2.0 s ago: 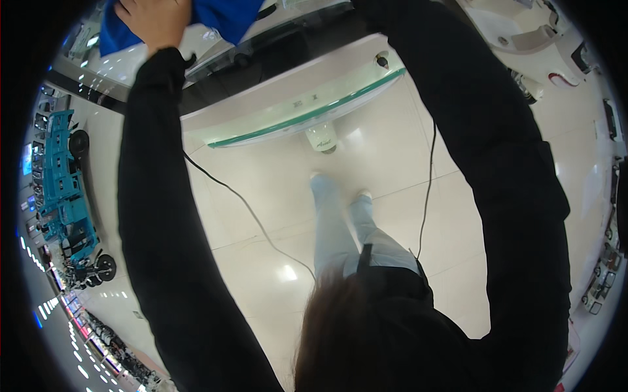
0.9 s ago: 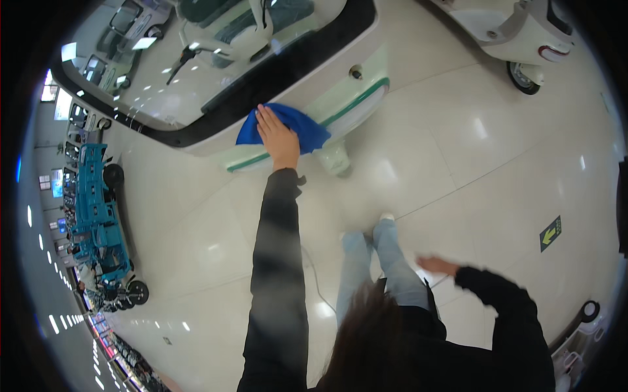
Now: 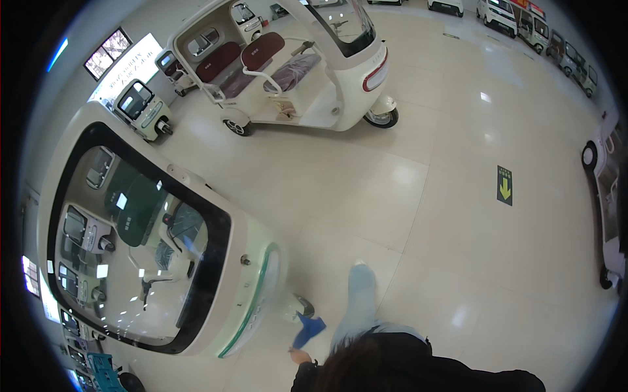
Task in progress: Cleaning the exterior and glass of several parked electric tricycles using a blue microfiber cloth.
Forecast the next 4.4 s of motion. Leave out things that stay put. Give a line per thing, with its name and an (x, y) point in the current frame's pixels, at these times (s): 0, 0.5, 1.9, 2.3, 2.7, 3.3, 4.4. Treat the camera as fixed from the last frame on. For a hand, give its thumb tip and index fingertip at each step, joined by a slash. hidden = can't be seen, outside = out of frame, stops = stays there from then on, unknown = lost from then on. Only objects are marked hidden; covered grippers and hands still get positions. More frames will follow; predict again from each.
blue microfiber cloth: (308, 331) (313, 290) hidden (193, 164) (186, 118) (169, 119) (183, 67)
left hand: (293, 343)/(290, 344) (310, 279)/(309, 283) (229, 204)/(229, 209) (192, 160)/(191, 162) (168, 129)/(172, 134) (164, 119)/(169, 119) (181, 72)/(185, 72)
right hand: (401, 306)/(401, 308) (404, 257)/(404, 262) (293, 139)/(294, 147) (267, 136)/(267, 140) (237, 119)/(240, 124) (177, 117)/(173, 118) (185, 63)/(183, 59)

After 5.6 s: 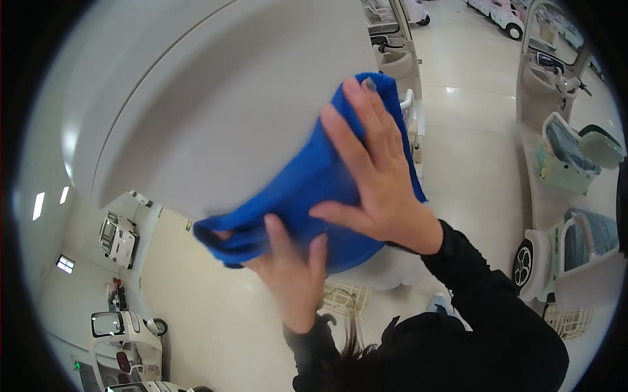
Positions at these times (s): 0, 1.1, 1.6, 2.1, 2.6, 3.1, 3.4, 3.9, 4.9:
blue microfiber cloth: (314, 191) (334, 246) (361, 272) (355, 267) (361, 264) (344, 267) (341, 275) (299, 284) (194, 384)
left hand: (319, 240)/(259, 219) (326, 264)/(304, 247) (361, 281)/(345, 268) (349, 270)/(329, 259) (367, 264)/(339, 258) (358, 285)/(342, 273) (349, 295)/(337, 279) (287, 303)/(278, 287) outside
right hand: (316, 208)/(322, 125) (345, 246)/(352, 209) (371, 265)/(392, 247) (380, 252)/(386, 229) (386, 253)/(389, 226) (344, 260)/(323, 249) (333, 261)/(319, 248) (299, 257)/(292, 254) (182, 369)/(182, 369)

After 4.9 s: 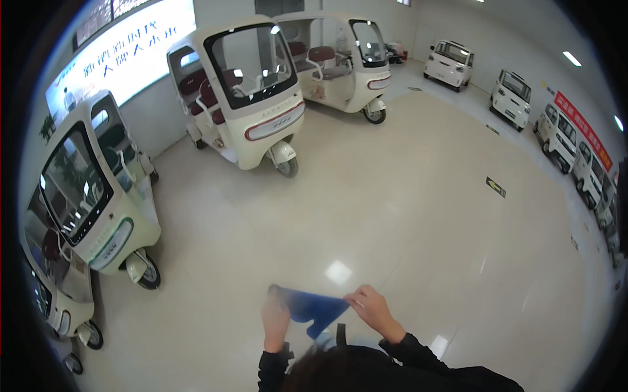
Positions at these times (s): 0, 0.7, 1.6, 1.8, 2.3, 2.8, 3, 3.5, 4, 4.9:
blue microfiber cloth: (313, 308) (327, 180) (321, 95) (329, 93) (318, 73) (295, 49) (290, 42) (280, 38) (273, 32) (244, 29)
left hand: (285, 299)/(277, 285) (298, 182)/(297, 183) (314, 95)/(307, 94) (323, 95)/(317, 94) (309, 79)/(302, 80) (294, 61)/(287, 63) (291, 53)/(283, 54) (283, 41)/(278, 41) (275, 30)/(275, 27) (252, 19)/(249, 17)
right hand: (350, 299)/(349, 296) (356, 167)/(353, 167) (342, 93)/(340, 94) (351, 97)/(350, 98) (328, 67)/(327, 66) (300, 45)/(298, 37) (287, 36)/(287, 29) (276, 31)/(274, 27) (270, 20)/(266, 18) (242, 19)/(238, 20)

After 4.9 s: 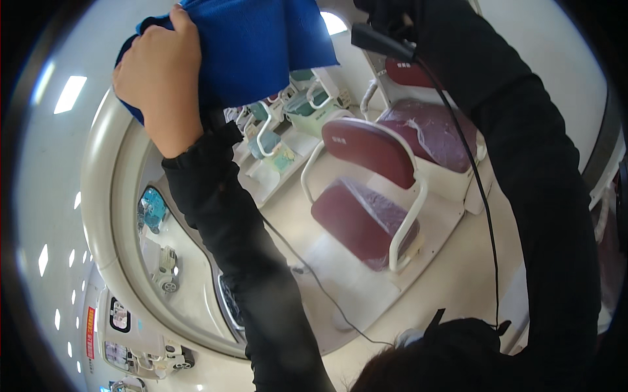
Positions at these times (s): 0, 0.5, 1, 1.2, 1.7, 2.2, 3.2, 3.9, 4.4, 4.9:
blue microfiber cloth: (240, 54) outside outside outside outside (462, 19) (496, 130) (468, 170) (413, 138) (393, 147)
left hand: (178, 11)/(152, 37) outside outside outside outside (476, 1)/outside (501, 132)/(496, 127) (473, 186)/(465, 187) (427, 146)/(415, 152) (398, 144)/(386, 153)
right hand: outside outside outside outside outside outside (499, 133)/(495, 135) (468, 155)/(463, 155) (419, 127)/(407, 117) (391, 140)/(375, 125)

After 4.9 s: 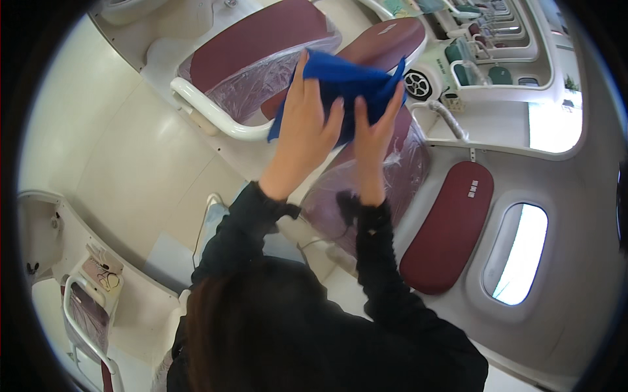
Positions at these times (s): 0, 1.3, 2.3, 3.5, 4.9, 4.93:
blue microfiber cloth: (339, 93) (381, 34) hidden outside (385, 39) (385, 38)
left hand: (337, 102)/(320, 69) (394, 36)/(410, 45) (372, 37)/(393, 46) outside (411, 49)/(412, 39) (412, 47)/(414, 39)

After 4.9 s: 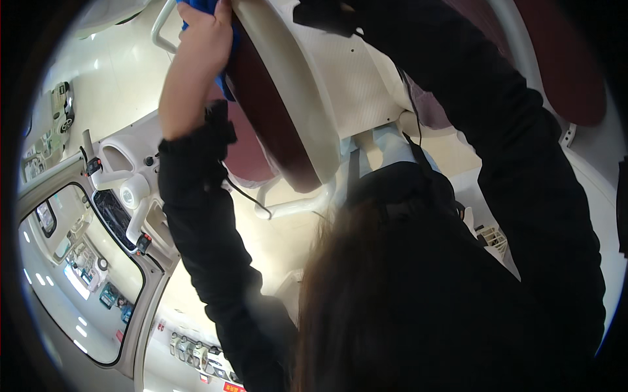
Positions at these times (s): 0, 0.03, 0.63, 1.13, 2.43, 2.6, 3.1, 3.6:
blue microfiber cloth: (211, 24) (210, 22) (204, 34) (178, 29) (202, 19) (179, 0) (197, 38) hidden
left hand: outside outside outside (196, 16)/(190, 14) (214, 9)/(183, 7) outside outside outside
right hand: outside outside outside (209, 3)/outside outside outside outside unknown

